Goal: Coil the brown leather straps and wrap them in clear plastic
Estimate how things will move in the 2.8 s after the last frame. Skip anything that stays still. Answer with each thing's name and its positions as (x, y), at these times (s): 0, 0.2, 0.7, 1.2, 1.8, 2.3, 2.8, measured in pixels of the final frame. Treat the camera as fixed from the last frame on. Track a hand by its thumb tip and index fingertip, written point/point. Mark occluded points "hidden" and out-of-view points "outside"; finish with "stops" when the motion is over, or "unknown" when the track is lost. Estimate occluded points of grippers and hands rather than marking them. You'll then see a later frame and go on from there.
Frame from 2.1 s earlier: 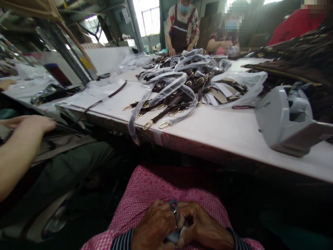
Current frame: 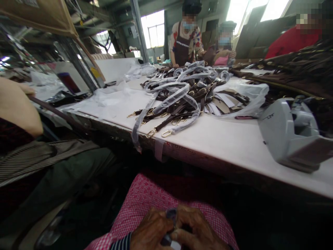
coiled strap in clear plastic: (171, 231) (171, 229) (174, 218) (173, 217) (175, 228) (175, 237) (175, 228)
left hand: outside/(176, 229) outside/(175, 226) (183, 240)/(179, 221) (182, 236)/(180, 215) (182, 242)/(182, 225) outside/(185, 240) (183, 245)/(181, 226)
right hand: outside/(168, 240) outside/(168, 233) (176, 211)/(183, 224) (178, 206)/(186, 218) (179, 208)/(185, 220) (186, 229)/(185, 231) (183, 219)/(187, 223)

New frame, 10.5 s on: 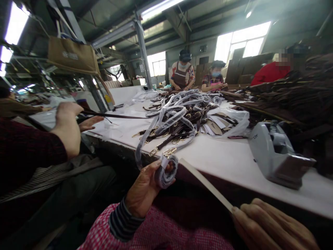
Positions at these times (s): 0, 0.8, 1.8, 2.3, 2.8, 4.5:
coiled strap in clear plastic: (166, 171) (188, 189) (209, 188) (214, 205) (215, 204) (210, 244)
beige paper strip: (206, 184) (217, 144) stops
left hand: (162, 160)/(166, 161) (204, 205)/(201, 204) (219, 199)/(220, 206) (224, 217)/(224, 229) (224, 220)/(223, 225) unknown
right hand: (247, 224)/(235, 221) outside/(328, 181) (223, 200)/(216, 189) (229, 215)/(223, 212) (229, 218)/(224, 210) (207, 246)/outside

